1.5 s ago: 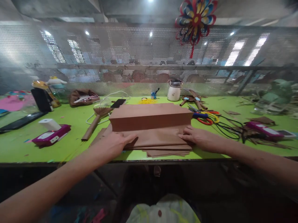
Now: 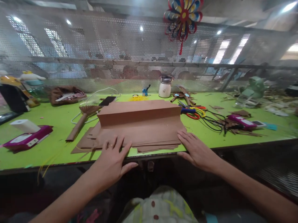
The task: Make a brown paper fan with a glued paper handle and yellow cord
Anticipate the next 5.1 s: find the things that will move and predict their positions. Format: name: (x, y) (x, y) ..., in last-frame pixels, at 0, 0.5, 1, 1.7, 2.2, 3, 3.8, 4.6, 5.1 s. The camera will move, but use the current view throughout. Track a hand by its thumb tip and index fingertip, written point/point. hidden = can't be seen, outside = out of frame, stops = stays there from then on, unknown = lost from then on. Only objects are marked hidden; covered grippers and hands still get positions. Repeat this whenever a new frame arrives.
large brown paper sheet: (141, 123) (141, 123) (142, 122) (137, 114) stops
red and black utility knife: hidden hidden hidden hidden hidden (192, 106) (193, 104) (201, 93) (206, 100)
left hand: (135, 162)/(131, 143) (113, 166)/(105, 147) (125, 135)/(123, 139) (156, 132)/(156, 123) (154, 129)/(153, 122) (151, 128)/(149, 123) stops
right hand: (179, 153)/(177, 136) (186, 151)/(185, 136) (186, 147)/(184, 137) (187, 139)/(183, 132) (189, 114)/(186, 113) (195, 110)/(193, 111) (193, 105)/(194, 104) (204, 94)/(204, 92) (208, 106)/(206, 107)

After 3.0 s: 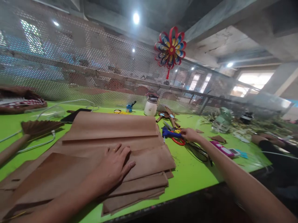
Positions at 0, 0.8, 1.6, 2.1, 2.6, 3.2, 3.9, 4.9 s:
red and black utility knife: (179, 131) (180, 129) (186, 118) (194, 129) (187, 158) (188, 165) (190, 167) (185, 171)
left hand: (133, 162)/(131, 153) (133, 162)/(130, 154) (134, 163)/(132, 154) (134, 163)/(132, 155) (135, 163)/(131, 155) (136, 163)/(139, 155) stops
right hand: (183, 136)/(180, 137) (180, 130)/(180, 128) (190, 119)/(190, 117) (197, 136)/(195, 136) (193, 164)/(185, 158) (195, 169)/(185, 161) (200, 175)/(189, 165) (195, 178)/(184, 170)

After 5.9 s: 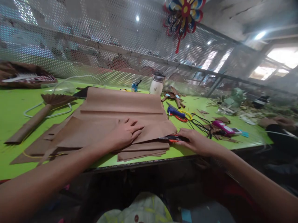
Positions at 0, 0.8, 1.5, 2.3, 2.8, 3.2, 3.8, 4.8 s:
long brown paper strip: hidden hidden hidden (140, 134) (140, 132) (136, 135) (135, 133) (132, 132)
red and black utility knife: (173, 139) (167, 141) (171, 140) (169, 145) (157, 144) (158, 149) (145, 150) (121, 156)
left hand: (141, 132)/(144, 127) (141, 132)/(144, 127) (143, 130)/(142, 128) (127, 134)/(133, 130) stops
right hand: (177, 143)/(174, 141) (172, 145)/(166, 140) (175, 143)/(171, 138) (176, 149)/(171, 144) (162, 146)/(160, 143) (166, 151)/(163, 148) (153, 153)/(149, 149) (131, 158)/(131, 157)

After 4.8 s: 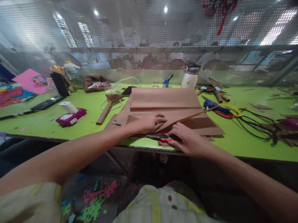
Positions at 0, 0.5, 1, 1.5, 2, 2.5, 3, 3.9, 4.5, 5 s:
red and black utility knife: (162, 138) (154, 138) (139, 145) (224, 119) (232, 114) (237, 122) (232, 123) stops
left hand: (163, 124)/(168, 121) (163, 125)/(167, 121) (162, 125)/(167, 121) (164, 123)/(165, 119) (161, 120)/(160, 119) (160, 117)/(161, 117) (158, 113)/(156, 116) stops
right hand: (169, 142)/(168, 141) (158, 142)/(158, 140) (143, 149)/(146, 146) (230, 131)/(228, 124) (231, 118)/(230, 117) (229, 121)/(227, 118) (220, 81)/(219, 94) (198, 101)/(195, 106) (207, 99)/(204, 92) (202, 101)/(199, 95)

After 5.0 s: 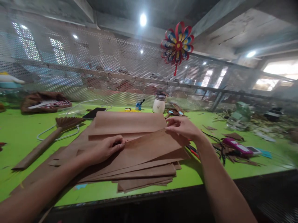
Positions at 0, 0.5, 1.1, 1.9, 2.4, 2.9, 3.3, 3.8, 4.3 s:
large brown paper sheet: (128, 130) (128, 130) (128, 130) (128, 130) (128, 130) (128, 130) (128, 130) (135, 140) (121, 131)
long brown paper strip: (133, 151) (133, 153) (133, 152) (124, 124) (126, 162) (109, 168) (111, 168) (109, 168) (116, 168)
left hand: (126, 144)/(124, 147) (127, 145)/(127, 146) (126, 144)/(125, 145) (117, 131)/(121, 131) (106, 128)/(112, 129) (117, 143)/(122, 142) (120, 147)/(124, 146) (120, 147)/(125, 146) (135, 139)/(137, 138)
right hand: (168, 129)/(166, 123) (163, 134)/(164, 138) (168, 134)/(168, 135) (155, 130)/(156, 133) (148, 162)/(156, 170) (151, 134)/(155, 140) (154, 127)/(157, 134) (152, 133)/(152, 132) (147, 137)/(152, 145)

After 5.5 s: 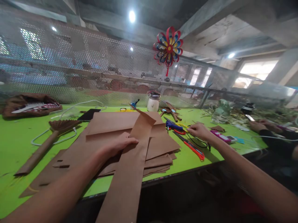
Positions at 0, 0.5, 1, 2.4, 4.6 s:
long brown paper strip: (131, 165) (137, 158) (137, 158) (135, 163) (120, 178)
scissors with red and yellow handles: (183, 128) (180, 126) hidden (187, 104) (170, 120)
left hand: (139, 143)/(140, 145) (139, 140)/(142, 140) (139, 141)/(142, 140) (137, 143)/(140, 141) (134, 155)/(134, 154)
right hand: (187, 130)/(190, 135) (176, 124)/(176, 123) unknown

